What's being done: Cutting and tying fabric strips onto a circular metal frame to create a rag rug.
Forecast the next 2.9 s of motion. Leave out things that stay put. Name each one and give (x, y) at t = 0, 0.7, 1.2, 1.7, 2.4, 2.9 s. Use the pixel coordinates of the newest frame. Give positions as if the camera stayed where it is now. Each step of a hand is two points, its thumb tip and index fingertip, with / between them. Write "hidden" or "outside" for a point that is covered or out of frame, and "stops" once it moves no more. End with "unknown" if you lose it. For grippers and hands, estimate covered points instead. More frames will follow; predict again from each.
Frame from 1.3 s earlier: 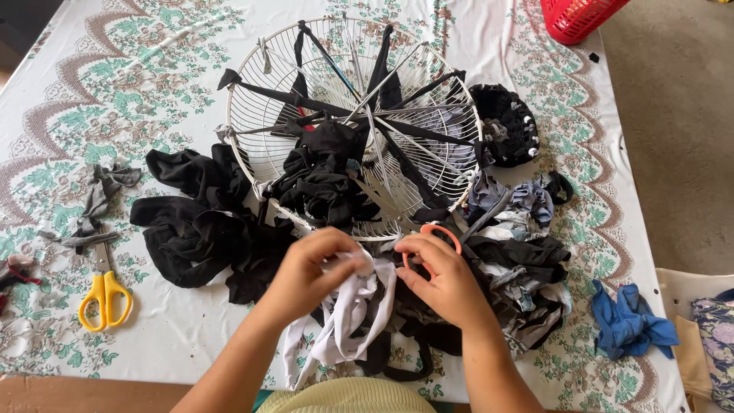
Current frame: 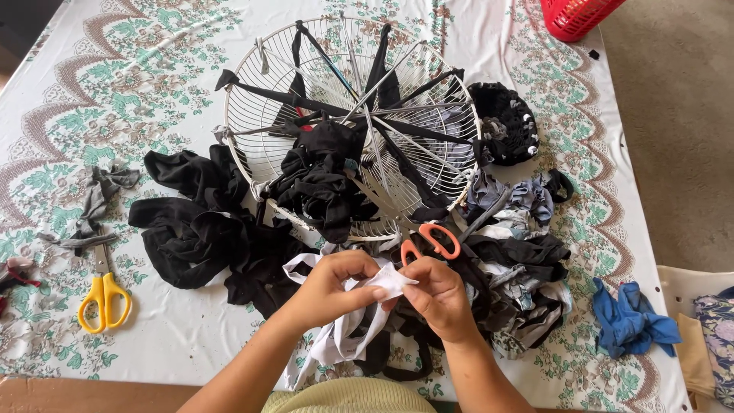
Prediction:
orange-handled scissors: (417, 240) (416, 251) (423, 284) (407, 284) stops
white fabric strip: (347, 318) (345, 316) (346, 298) stops
left hand: (380, 294)/(376, 285) (376, 287)/(374, 285) (344, 249)/(348, 254) (318, 226)/(324, 220) (340, 243)/(342, 249) (339, 247)/(340, 250)
right hand: (408, 292)/(404, 281) (405, 260)/(408, 243) (413, 294)/(406, 253) (434, 318)/(400, 282) (412, 336)/(398, 279) (420, 335)/(402, 283)

